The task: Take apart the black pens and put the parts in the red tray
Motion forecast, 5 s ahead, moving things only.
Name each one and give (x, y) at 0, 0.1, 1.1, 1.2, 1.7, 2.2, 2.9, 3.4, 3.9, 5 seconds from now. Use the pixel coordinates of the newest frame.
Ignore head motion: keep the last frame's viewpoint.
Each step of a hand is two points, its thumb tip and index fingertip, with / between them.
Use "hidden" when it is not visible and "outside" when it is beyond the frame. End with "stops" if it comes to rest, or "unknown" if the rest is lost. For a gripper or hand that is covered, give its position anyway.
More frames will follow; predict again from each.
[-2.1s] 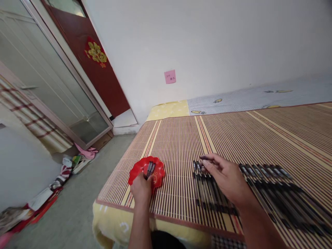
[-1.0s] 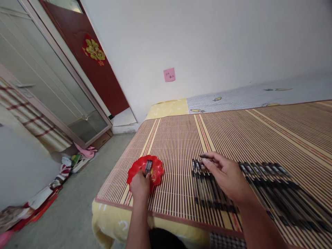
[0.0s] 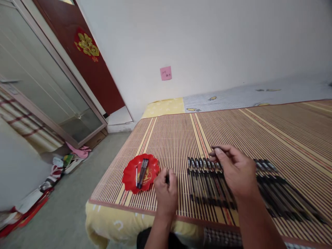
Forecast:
black pen barrel: (190, 185) (190, 185) hidden hidden hidden hidden hidden (181, 177) (171, 172) (173, 176)
left hand: (170, 170)/(169, 184) (175, 171)/(175, 183) (186, 176)/(180, 172) (186, 178)/(181, 175) (184, 173)/(177, 168) (188, 176)/(178, 168) (184, 177)/(178, 169) (182, 178)/(180, 178) (181, 170)/(181, 170) (173, 167)/(180, 169)
right hand: (216, 149)/(213, 147) (227, 146)/(224, 145) (250, 149)/(247, 150) (253, 150)/(251, 151) (286, 153)/(283, 154) (316, 157)/(314, 157) (307, 155)/(304, 156) (302, 157)/(299, 157) (208, 156)/(205, 153) (190, 151)/(191, 153)

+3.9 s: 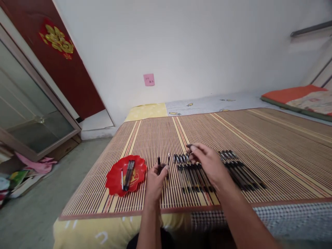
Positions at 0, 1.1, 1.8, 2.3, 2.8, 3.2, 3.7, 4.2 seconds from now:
black pen barrel: (159, 168) (162, 171) (169, 170) (169, 170) (171, 175) (167, 176) (168, 176) (170, 174)
thin pen refill with tip: (168, 166) (170, 164) (182, 150) (182, 150) (179, 153) hidden hidden hidden
left hand: (168, 165)/(167, 167) (161, 162)/(167, 164) (172, 170)/(174, 166) (172, 170)/(174, 167) (173, 168)/(173, 173) (169, 167)/(169, 167) (170, 167)/(171, 167) (169, 169)/(173, 169)
right hand: (191, 147)/(188, 147) (176, 146)/(176, 148) (192, 137)/(191, 139) (191, 138)/(190, 139) (184, 142)/(183, 143) (171, 158)/(168, 157) (170, 155)/(167, 156) (172, 155)/(168, 157)

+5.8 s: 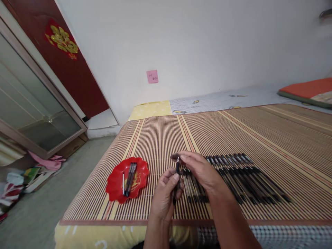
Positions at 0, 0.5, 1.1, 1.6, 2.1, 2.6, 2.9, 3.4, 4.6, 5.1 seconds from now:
black pen barrel: (176, 183) (177, 183) (176, 183) (176, 183) (155, 177) (156, 178) (156, 178) (162, 176) (168, 181) (168, 183)
clear and black pen cap: hidden hidden hidden hidden (180, 162) (177, 164) (174, 167) (176, 151) (172, 161) (173, 164)
left hand: (179, 173)/(177, 173) (180, 174)/(177, 173) (180, 173)/(177, 173) (181, 173)/(178, 174) (157, 168)/(155, 169) (160, 168)/(157, 169) (158, 168)/(156, 169) (167, 172)/(167, 172) (171, 173)/(171, 171) (171, 174)/(171, 170)
right hand: (180, 155)/(175, 155) (182, 154)/(176, 154) (179, 159)/(176, 158) (178, 159)/(175, 159) (191, 157)/(183, 153) (181, 169)/(176, 170) (173, 170)/(173, 166) (176, 152)/(176, 145) (173, 157)/(171, 155) (173, 159)/(172, 158)

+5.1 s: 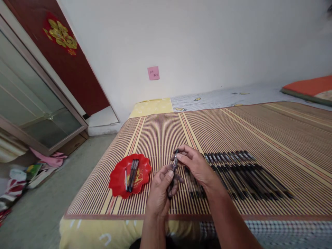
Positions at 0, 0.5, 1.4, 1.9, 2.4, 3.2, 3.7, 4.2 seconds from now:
black pen barrel: (172, 178) (177, 179) (174, 184) (149, 181) (129, 175) stops
clear and black pen cap: (176, 160) (178, 162) (176, 164) (149, 159) (131, 162) (133, 166) stops
left hand: (175, 170)/(174, 166) (179, 170)/(177, 169) (179, 174)/(175, 176) (154, 172)/(152, 171) (131, 169)/(128, 170) (131, 172)/(129, 173) (137, 166)/(133, 172) (184, 173)/(179, 175)
right hand: (176, 155)/(175, 154) (177, 156)/(177, 156) (202, 139)/(208, 130) (207, 137)/(211, 128) (207, 136)/(207, 131) (204, 137)/(203, 132) (229, 134)/(229, 122) (236, 134)/(229, 132)

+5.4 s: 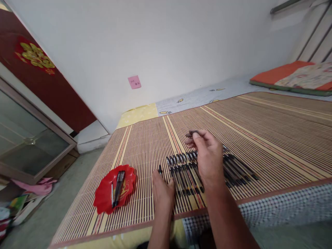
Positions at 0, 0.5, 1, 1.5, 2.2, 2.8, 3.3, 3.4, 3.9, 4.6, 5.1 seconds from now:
black pen barrel: hidden hidden (160, 176) (142, 173) (141, 176) (157, 178) (158, 178) (159, 178) (162, 182) (158, 187) (158, 186)
thin pen refill with tip: hidden hidden hidden (157, 169) (154, 173) (170, 151) (169, 154) (169, 154) (170, 158) (161, 163) hidden
right hand: (194, 133)/(190, 134) (198, 131)/(193, 132) (193, 132)/(189, 133) (168, 147)/(164, 146) (154, 164)/(155, 164) (181, 136)/(182, 137) (178, 138)/(180, 138) (178, 138)/(180, 139) (178, 139)/(177, 139) (165, 151)/(159, 152) (162, 155)/(156, 155)

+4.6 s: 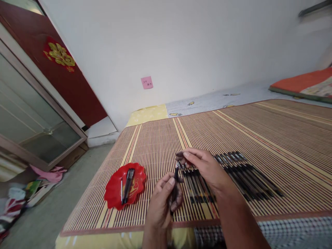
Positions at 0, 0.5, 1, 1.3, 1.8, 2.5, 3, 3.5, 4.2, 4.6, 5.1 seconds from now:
black pen barrel: (174, 189) (174, 188) (177, 188) (177, 188) (177, 188) (176, 188) (177, 188) (176, 189) (154, 183) stops
left hand: (175, 178)/(178, 180) (172, 177)/(179, 183) (176, 178)/(181, 183) (176, 177)/(180, 183) (176, 177)/(181, 182) (176, 176)/(179, 180) (177, 175)/(177, 177) (178, 176)/(175, 175) (155, 171)/(153, 173) stops
right hand: (183, 153)/(176, 153) (180, 157)/(173, 155) (176, 164)/(176, 167) (180, 154)/(173, 160) (178, 158)/(176, 164) (178, 160)/(174, 163) (176, 161)/(173, 163) (174, 162)/(174, 165) unknown

